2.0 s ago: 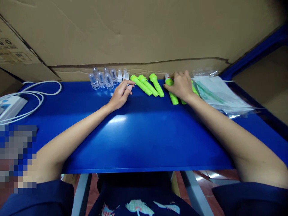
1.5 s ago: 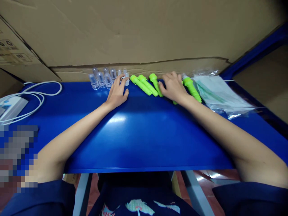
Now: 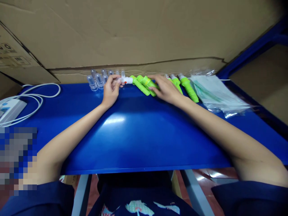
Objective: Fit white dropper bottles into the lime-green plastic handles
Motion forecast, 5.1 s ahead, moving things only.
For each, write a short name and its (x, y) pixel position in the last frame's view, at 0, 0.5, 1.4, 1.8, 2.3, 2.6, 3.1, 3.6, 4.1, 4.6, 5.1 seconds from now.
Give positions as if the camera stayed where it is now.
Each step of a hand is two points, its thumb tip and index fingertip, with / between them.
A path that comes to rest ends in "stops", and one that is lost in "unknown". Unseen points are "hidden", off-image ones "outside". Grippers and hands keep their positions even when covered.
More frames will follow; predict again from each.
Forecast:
lime-green plastic handle: (152, 86) (148, 89) (147, 96) (150, 103) (161, 93) (162, 94) (164, 92) (165, 88) stops
lime-green plastic handle: (144, 83) (144, 83) (144, 83) (144, 83) (144, 83) (144, 83) (144, 83) (144, 83) (155, 87) (156, 87) (153, 96)
white dropper bottle: (126, 80) (131, 86) (132, 90) (132, 90) (155, 77) (158, 78) (160, 77) stops
white dropper bottle: (123, 74) (123, 74) (123, 74) (123, 74) (123, 74) (123, 74) (123, 74) (123, 74) (126, 77) (126, 82) (128, 92)
left hand: (120, 82)/(122, 76) (129, 86)/(128, 83) (132, 86)/(131, 87) (132, 87)/(135, 84) (130, 85)/(132, 83) (128, 84)/(131, 84) (129, 85)/(131, 84) (128, 93)/(131, 83) (128, 83)/(127, 71) (126, 82)/(122, 81) (125, 94)/(123, 94)
right hand: (150, 88)/(145, 78) (146, 91)/(141, 83) (142, 101)/(137, 90) (141, 103)/(135, 91) (152, 88)/(158, 81) (152, 87)/(160, 82) (154, 84)/(163, 79) (146, 93)/(145, 89) (145, 93)/(147, 93) (148, 92)/(148, 90) (150, 91)/(153, 90)

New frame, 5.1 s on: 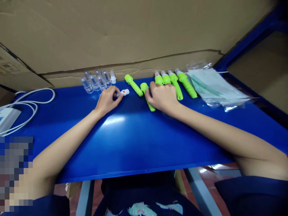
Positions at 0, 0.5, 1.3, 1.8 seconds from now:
lime-green plastic handle: (148, 97) (149, 101) (141, 95) (139, 98)
left hand: (122, 95)/(119, 95) (122, 94)/(123, 92) (123, 93)/(125, 90) (126, 97)/(128, 92)
right hand: (147, 90)/(150, 89) (146, 95)/(144, 85) (141, 97)/(133, 87) (140, 99)/(132, 92)

